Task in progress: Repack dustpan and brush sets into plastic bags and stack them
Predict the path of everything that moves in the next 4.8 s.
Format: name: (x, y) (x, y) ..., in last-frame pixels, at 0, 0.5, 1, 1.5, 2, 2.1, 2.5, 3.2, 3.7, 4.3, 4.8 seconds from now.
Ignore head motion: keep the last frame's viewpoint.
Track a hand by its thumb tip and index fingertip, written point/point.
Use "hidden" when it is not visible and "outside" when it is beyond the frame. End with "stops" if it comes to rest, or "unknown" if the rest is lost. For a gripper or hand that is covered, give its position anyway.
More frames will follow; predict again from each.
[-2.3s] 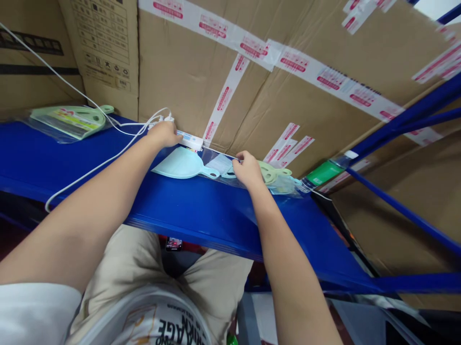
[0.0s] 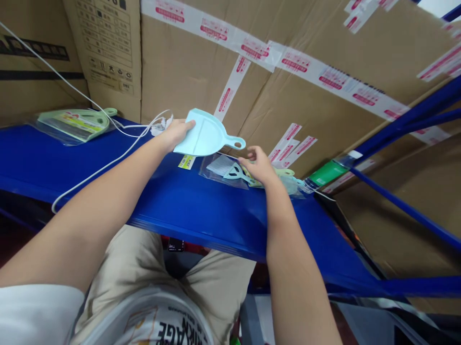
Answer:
light blue dustpan: (205, 135) (197, 131) (205, 145) (210, 149) (213, 147) (213, 148) (215, 146) (230, 143) (232, 154) (226, 163) (221, 172)
light blue hand brush: (228, 170) (226, 169) (232, 140) (217, 152) (218, 150) (219, 151) (221, 150) (233, 146) (236, 155) (229, 164) (223, 172)
left hand: (193, 126)/(198, 128) (184, 123)/(188, 123) (196, 132)/(204, 135) (206, 138)/(213, 141) (206, 136)/(213, 139) (205, 133)/(212, 138) (212, 135)/(213, 137) (200, 142)/(197, 143) (200, 161)/(195, 153) (201, 161)/(194, 151) (198, 162)/(197, 155)
right hand: (236, 161)/(238, 154) (233, 176)/(235, 176) (239, 155)/(240, 152) (226, 162)/(224, 157) (235, 155)/(237, 151) (232, 153)/(237, 154) (233, 152)/(240, 151) (250, 156)/(256, 149) (251, 159)/(256, 154) (248, 165)/(251, 158) (243, 172)/(242, 169)

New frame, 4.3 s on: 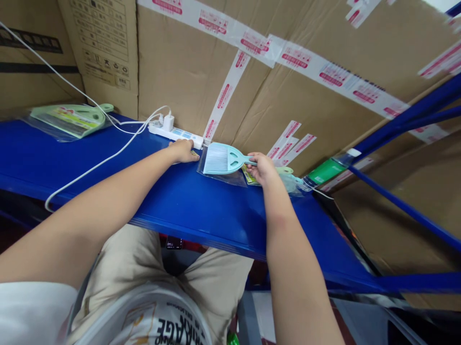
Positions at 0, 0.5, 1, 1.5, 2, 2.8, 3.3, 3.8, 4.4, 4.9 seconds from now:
light blue dustpan: (224, 159) (219, 169) stops
light blue hand brush: (227, 160) (222, 169) stops
yellow label card: hidden hidden hidden (218, 151) (222, 140) (228, 157) (218, 162) (219, 168) stops
left hand: (199, 158)/(192, 148) (196, 159)/(195, 152) (197, 164)/(199, 150) (211, 160)/(225, 130) (210, 154)/(215, 130) (222, 143)/(222, 139) (216, 153)/(211, 144) (209, 162)/(210, 150) stops
right hand: (246, 162)/(250, 155) (241, 169)/(240, 166) (234, 160)/(232, 162) (206, 153)/(213, 159) (221, 146)/(230, 152) (238, 146)/(245, 152) (236, 150)/(237, 153) (243, 155)/(241, 158) (243, 157)/(240, 159) (243, 163)/(238, 164)

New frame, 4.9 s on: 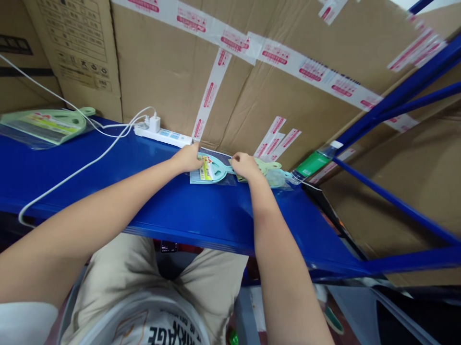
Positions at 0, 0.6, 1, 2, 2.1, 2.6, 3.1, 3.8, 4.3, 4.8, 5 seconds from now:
light blue dustpan: (209, 171) (206, 169) (203, 162) (167, 139) (163, 140) (169, 146) (175, 149) (167, 142) (172, 139) (178, 136) (179, 137)
light blue hand brush: (213, 171) (210, 169) (208, 163) (172, 141) (168, 142) (173, 148) (180, 150) (171, 144) (176, 141) (183, 137) (184, 138)
yellow label card: (206, 170) (206, 169) (203, 162) (168, 139) (165, 139) (172, 145) (178, 148) (168, 143) (174, 141) (181, 138) (181, 139)
clear plastic bag: (216, 173) (216, 173) (216, 173) (216, 173) (216, 173) (216, 173) (207, 171) (204, 171) (198, 164) (201, 143) (200, 145)
left hand: (201, 162)/(199, 151) (190, 153)/(187, 157) (194, 141)/(195, 154) (163, 132)/(163, 126) (161, 133)/(161, 127) (167, 135)/(168, 132) (172, 137)/(176, 136) (162, 130)/(164, 131) unknown
right hand: (232, 161)/(228, 162) (221, 156)/(223, 167) (218, 150)/(221, 163) (209, 161)/(212, 172) (211, 159)/(212, 171) (233, 162)/(229, 169) (228, 166)/(229, 170) (193, 167)/(200, 169) (201, 164)/(203, 167) (206, 152)/(205, 160) (207, 152)/(207, 159)

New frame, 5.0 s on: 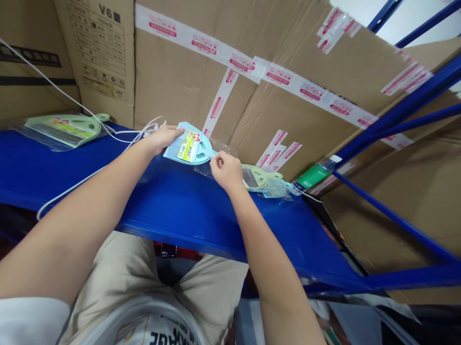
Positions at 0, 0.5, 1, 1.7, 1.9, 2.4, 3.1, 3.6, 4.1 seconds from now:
light blue dustpan: (189, 146) (194, 153) (195, 149) (198, 153) (200, 153) (206, 146) (209, 149) (208, 150) (213, 152)
light blue hand brush: (194, 148) (198, 155) (200, 152) (203, 155) (205, 155) (211, 149) (214, 152) (213, 153) (217, 155)
yellow label card: (189, 147) (196, 154) (194, 149) (197, 153) (198, 153) (205, 146) (208, 149) (206, 150) (210, 152)
left hand: (183, 133)/(190, 134) (191, 140)/(198, 141) (188, 137)/(194, 138) (191, 140)/(197, 141) (191, 138)/(197, 141) (191, 126)/(203, 138) (195, 144)/(200, 141) (194, 147)/(197, 144) unknown
right hand: (213, 160)/(213, 167) (206, 158)/(207, 166) (238, 161)/(236, 162) (223, 162)/(228, 166) (226, 161)/(229, 164) (232, 158)/(234, 160) (236, 156)/(238, 160) (237, 155)/(242, 160) (237, 159)/(243, 162)

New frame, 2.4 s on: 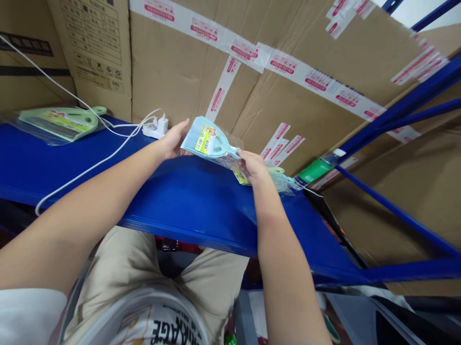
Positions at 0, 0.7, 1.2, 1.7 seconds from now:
left hand: (190, 119)/(203, 131) (194, 138)/(200, 134) (194, 140)/(196, 138) unknown

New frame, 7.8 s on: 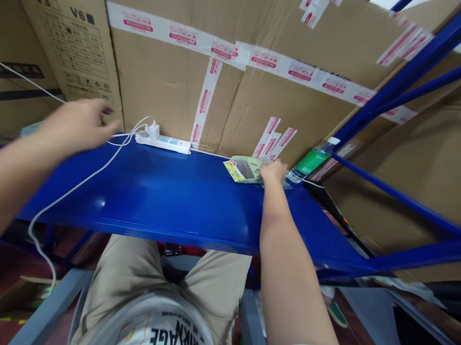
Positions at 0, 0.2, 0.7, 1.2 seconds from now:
green dustpan and brush set: (249, 170) (246, 168) (229, 168) (208, 169)
clear plastic bag with yellow label: (245, 171) (244, 170) (231, 167) (213, 170)
left hand: (137, 128)/(129, 121) (196, 159)/(192, 155) (203, 173)/(205, 167) (194, 166)/(194, 158)
right hand: (264, 164)/(269, 160) (264, 166)/(267, 163) (253, 162)/(252, 159) (232, 164)/(229, 163)

